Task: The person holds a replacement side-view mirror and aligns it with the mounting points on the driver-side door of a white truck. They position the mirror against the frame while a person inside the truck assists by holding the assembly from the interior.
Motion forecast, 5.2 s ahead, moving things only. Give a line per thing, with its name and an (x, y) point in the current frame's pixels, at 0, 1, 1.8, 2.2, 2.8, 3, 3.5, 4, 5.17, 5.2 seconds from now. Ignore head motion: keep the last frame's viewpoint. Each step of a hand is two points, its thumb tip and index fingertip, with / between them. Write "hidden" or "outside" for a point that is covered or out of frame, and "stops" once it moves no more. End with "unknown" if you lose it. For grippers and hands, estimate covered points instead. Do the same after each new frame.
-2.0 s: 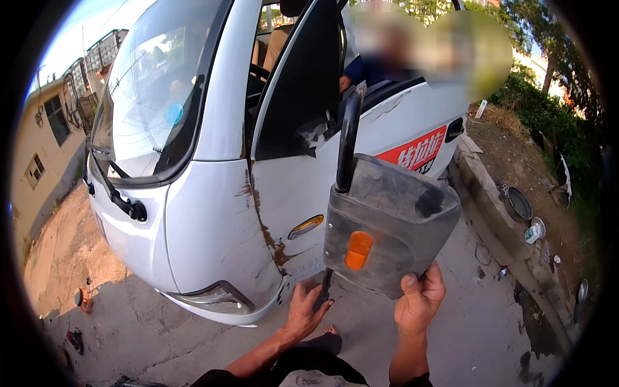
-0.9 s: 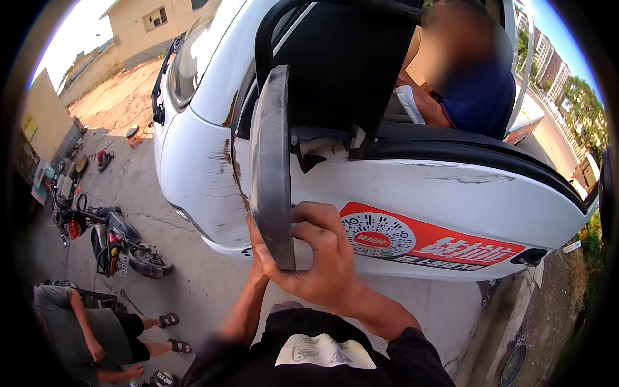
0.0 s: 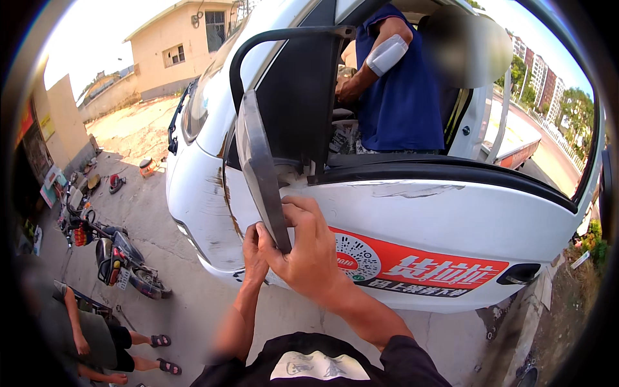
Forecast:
gray side-view mirror with black mounting arm: (262, 172) (337, 151) (323, 145) (285, 154) (282, 136) (284, 136) (261, 103) (260, 103) (280, 106) (283, 105)
left hand: (257, 227)/(269, 221) (269, 238)/(265, 224) (267, 217)/(259, 213) (270, 229)/(263, 220) (264, 223)/(255, 213) (264, 221)/(254, 212) (249, 203)/(237, 194) (246, 203)/(237, 196) (252, 200)/(249, 193) (253, 201)/(249, 193)
right hand: (262, 230)/(282, 207) (275, 201)/(319, 178) (249, 189)/(287, 166) (241, 205)/(258, 196) (258, 180)/(279, 167) (262, 178)/(282, 162) (255, 130)/(273, 114) (267, 129)/(284, 112) (277, 145)/(296, 121) (277, 149)/(299, 122)

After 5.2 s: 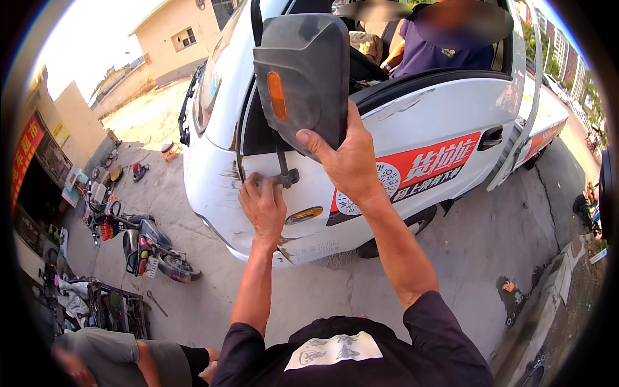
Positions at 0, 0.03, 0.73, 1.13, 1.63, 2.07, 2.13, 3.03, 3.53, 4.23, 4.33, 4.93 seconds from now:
gray side-view mirror with black mounting arm: (303, 82) (306, 81) (261, 95) (286, 89) (269, 98) (272, 91) (276, 86) (275, 93) (318, 82) (337, 58) (335, 50) (334, 58)
left hand: (279, 187)/(275, 179) (279, 187)/(275, 180) (282, 185)/(275, 179) (281, 189)/(274, 178) (279, 195)/(274, 181) (277, 194)/(275, 182) (280, 191)/(278, 179) (308, 191)/(301, 176) (320, 182)/(316, 168) (306, 156)/(303, 147) (300, 143)/(295, 132) outside
right hand: (303, 132)/(324, 101) (303, 137)/(327, 102) (288, 157)/(302, 144) (298, 159)/(307, 153) (287, 169)/(300, 158) (297, 168)/(311, 152) (301, 165)/(316, 149) (323, 172)/(343, 149) (342, 141)/(351, 137) (358, 118)/(364, 115) (361, 111)/(366, 108) (361, 116)/(366, 115)

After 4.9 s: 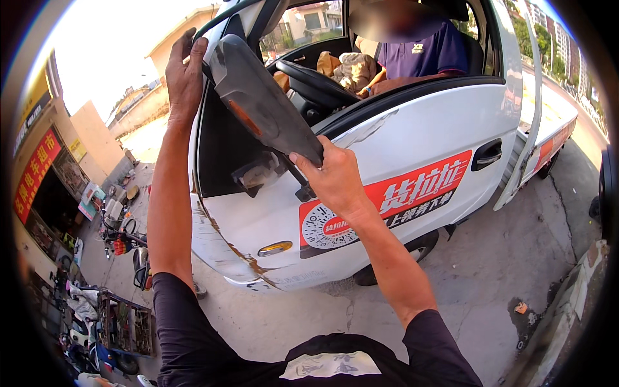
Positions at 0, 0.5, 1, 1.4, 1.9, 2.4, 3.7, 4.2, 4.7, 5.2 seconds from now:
gray side-view mirror with black mounting arm: (263, 102) (266, 101) (259, 102) (262, 104) (268, 110) (293, 96) (296, 80) (296, 80) (268, 77) (274, 91)
left hand: (202, 37)/(191, 30) (216, 20)/(220, 24) (209, 24)/(215, 23) (215, 19)/(219, 15) (220, 10)/(232, 14) (218, 5)/(236, 22) (238, 25)/(233, 23) (234, 22)/(230, 22) (212, 25)/(219, 24) (178, 31)/(195, 28)
right hand: (295, 158)/(306, 154) (294, 159)/(307, 153) (292, 163)/(304, 155) (314, 191)/(328, 172) (303, 198)/(312, 194) (302, 182)/(314, 188) (297, 186)/(319, 177) (297, 190)/(320, 177) (294, 201)/(314, 183) (370, 315)/(379, 307)

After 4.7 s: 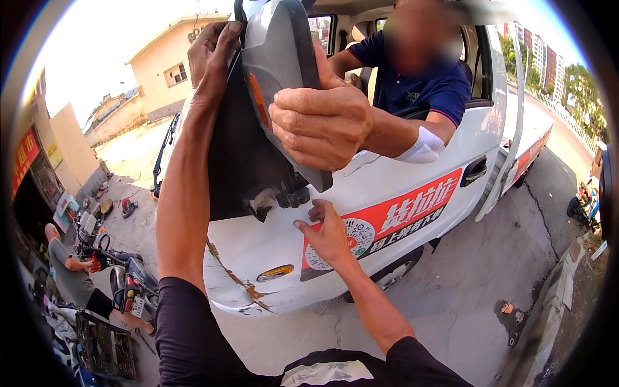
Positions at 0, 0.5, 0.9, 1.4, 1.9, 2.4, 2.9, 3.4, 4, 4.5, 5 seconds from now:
gray side-view mirror with black mounting arm: (285, 92) (281, 107) (296, 113) (322, 83) (307, 78) (308, 52) (292, 41) (249, 37) (223, 30) (246, 61) (272, 76)
left hand: (236, 25)/(237, 26) (189, 26)/(206, 27) (216, 24)/(211, 25) (210, 19)/(229, 26) (227, 27)/(236, 34) (270, 78)/(252, 47) (264, 78)/(247, 45) outside outside outside outside
right hand: (298, 224)/(317, 205) (368, 331)/(375, 322) outside (384, 376)/(390, 373) (389, 372)/(394, 368) (284, 212)/(302, 187) (263, 193)/(293, 170) (261, 192)/(282, 172) (267, 192)/(282, 168) (273, 194)/(285, 177) (274, 196)/(285, 178)

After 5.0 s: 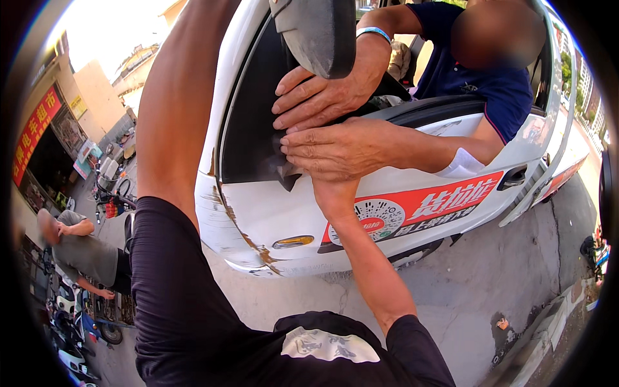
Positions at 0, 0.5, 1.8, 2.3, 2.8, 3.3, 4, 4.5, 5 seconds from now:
gray side-view mirror with black mounting arm: (317, 27) (323, 38) outside (277, 14) (320, 41) (343, 38) (339, 37) (337, 40) (271, 11)
right hand: (304, 162)/(319, 143) (311, 166)/(313, 150) (298, 162)/(304, 155) (298, 164)/(301, 159) (307, 163)/(310, 156) (312, 164)/(318, 154) (311, 169)/(319, 156) (303, 187)/(318, 162) (287, 211)/(298, 172)

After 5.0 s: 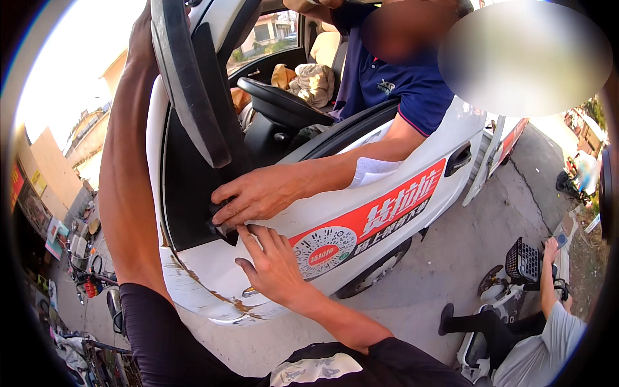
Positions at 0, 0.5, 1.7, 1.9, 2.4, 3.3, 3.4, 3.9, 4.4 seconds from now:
gray side-view mirror with black mounting arm: (189, 77) (197, 69) (188, 87) (185, 84) (188, 91) (238, 94) (206, 87) (206, 65) (192, 71)
left hand: (163, 13)/(178, 6) (165, 11)/(183, 2) (146, 16)/(181, 3) (173, 7)/(191, 3) (149, 15)/(186, 1) outside (170, 6)/(184, 1) (177, 3)/(188, 3) (169, 7)/(182, 6)
right hand: (244, 261)/(242, 224) (247, 259)/(245, 224) outside outside outside (258, 258)/(246, 213) (252, 265)/(240, 221) (304, 305)/(303, 283) (353, 329)/(357, 317)

